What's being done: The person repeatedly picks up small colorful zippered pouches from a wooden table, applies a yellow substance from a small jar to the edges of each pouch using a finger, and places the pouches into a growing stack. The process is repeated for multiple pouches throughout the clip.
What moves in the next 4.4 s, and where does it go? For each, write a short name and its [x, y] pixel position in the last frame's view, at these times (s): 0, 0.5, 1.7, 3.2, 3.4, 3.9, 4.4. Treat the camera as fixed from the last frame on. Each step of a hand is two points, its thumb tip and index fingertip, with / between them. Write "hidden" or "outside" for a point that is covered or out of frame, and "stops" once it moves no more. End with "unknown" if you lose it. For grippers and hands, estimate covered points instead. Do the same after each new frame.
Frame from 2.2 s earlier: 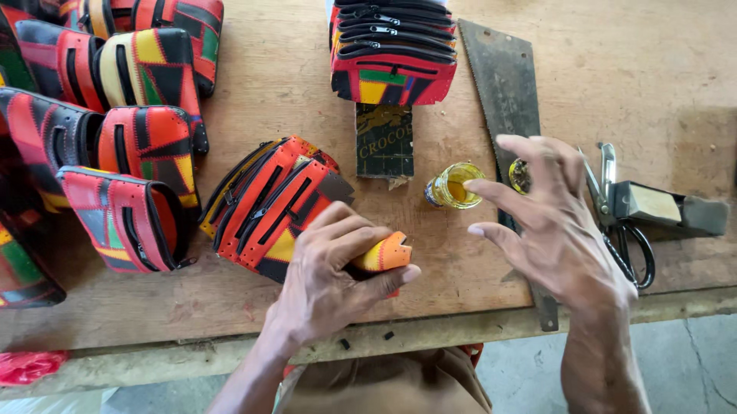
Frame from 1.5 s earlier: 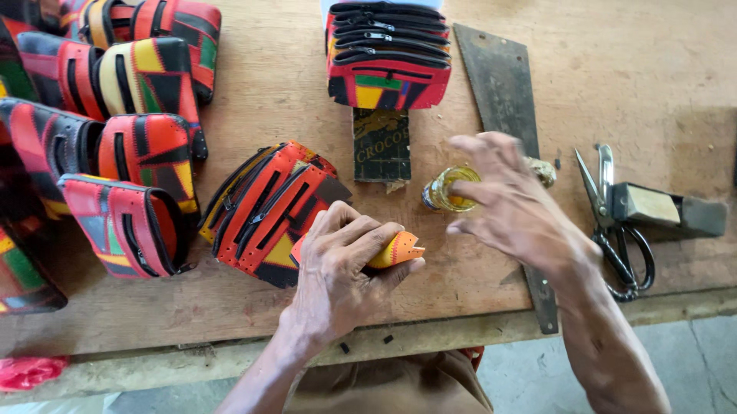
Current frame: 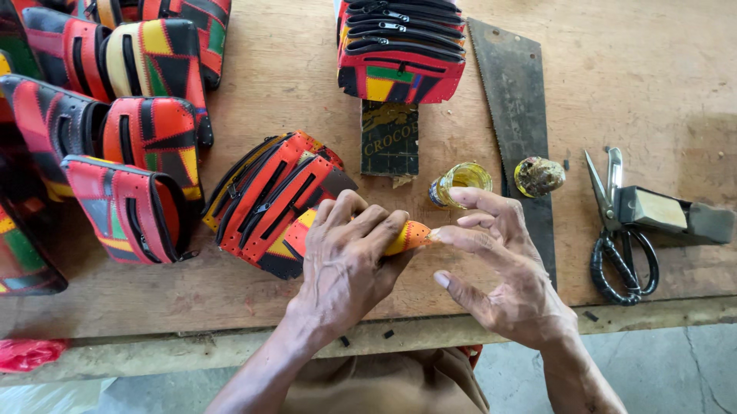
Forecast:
patchwork zippered pouch with orange corner: [359, 235] [386, 271] [380, 270] [394, 218] [407, 235] [376, 239] [365, 231]
left hand: [414, 252]/[408, 215] [420, 304]/[420, 256] [414, 314]/[422, 250] [450, 302]/[423, 211] [456, 299]/[439, 202] [424, 269]/[409, 210] [405, 252]/[406, 213]
right hand: [436, 278]/[438, 233] [447, 263]/[442, 240] [440, 331]/[425, 284] [458, 265]/[534, 199] [460, 287]/[520, 203] [469, 241]/[474, 192] [484, 230]/[489, 193]

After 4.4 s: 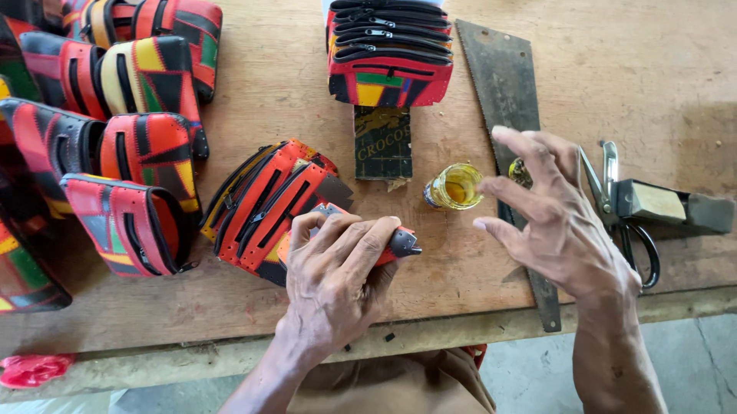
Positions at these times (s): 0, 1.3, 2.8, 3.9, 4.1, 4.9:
patchwork zippered pouch with orange corner: [357, 239] [356, 239] [390, 249] [376, 286] [379, 280] [384, 255]
left hand: [398, 258]/[395, 220] [401, 253]/[400, 216] [427, 276]/[405, 202] [402, 285]/[404, 229] [396, 271]/[396, 222] [404, 252]/[395, 218]
right hand: [479, 234]/[482, 196] [441, 273]/[425, 245] [415, 286]/[469, 199] [472, 238]/[480, 191] [461, 235]/[463, 193] [490, 246]/[501, 212]

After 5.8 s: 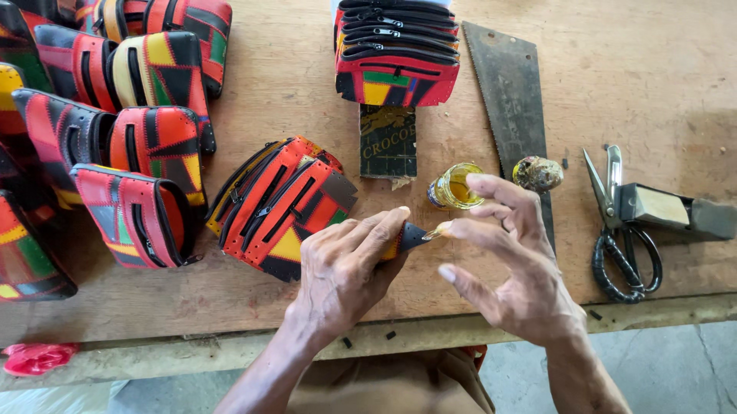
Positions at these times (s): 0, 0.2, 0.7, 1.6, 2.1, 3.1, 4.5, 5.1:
patchwork zippered pouch with orange corner: [389, 244] [390, 245] [377, 289] [374, 302] [378, 297] [411, 153] [403, 90] [403, 90]
patchwork zippered pouch with brown corner: [291, 216] [291, 216] [291, 216] [291, 216] [291, 216] [291, 216] [316, 217] [380, 245]
left hand: [405, 248]/[404, 209] [405, 249]/[403, 209] [417, 287]/[420, 241] [416, 293]/[416, 238] [403, 310]/[410, 242] [349, 150]/[361, 146] [334, 206]/[337, 162] [411, 259]/[397, 190]
right hand: [439, 272]/[445, 233] [439, 277]/[443, 234] [445, 270]/[435, 247] [452, 291]/[454, 258] [495, 227]/[594, 173] [531, 244]/[634, 196] [535, 234]/[592, 192] [422, 258]/[459, 196]

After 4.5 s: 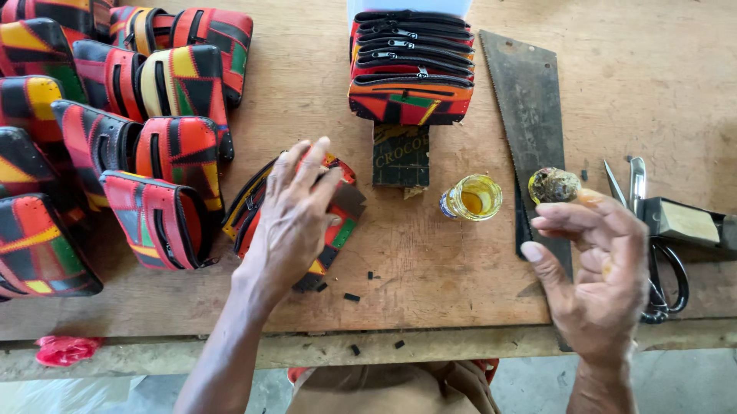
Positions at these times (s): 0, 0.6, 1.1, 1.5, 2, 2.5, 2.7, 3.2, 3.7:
patchwork zippered pouch with brown corner: [311, 224] [365, 253] [373, 240] [374, 238] [376, 248] [383, 242] [388, 242] stops
left hand: [334, 213]/[335, 171] [402, 267]/[385, 199] [401, 232]/[370, 182] [405, 232]/[381, 187] [408, 234]/[388, 197] [407, 246]/[402, 210] [407, 245]/[406, 208] [406, 244]/[399, 201] [407, 245]/[401, 205]
right hand: [531, 243]/[590, 201] [417, 265]/[456, 204] [469, 253]/[474, 203] [459, 241]/[457, 200] [467, 229]/[458, 194] [532, 227]/[580, 195] [460, 292]/[471, 247] [422, 299]/[427, 232] [437, 269]/[438, 225]

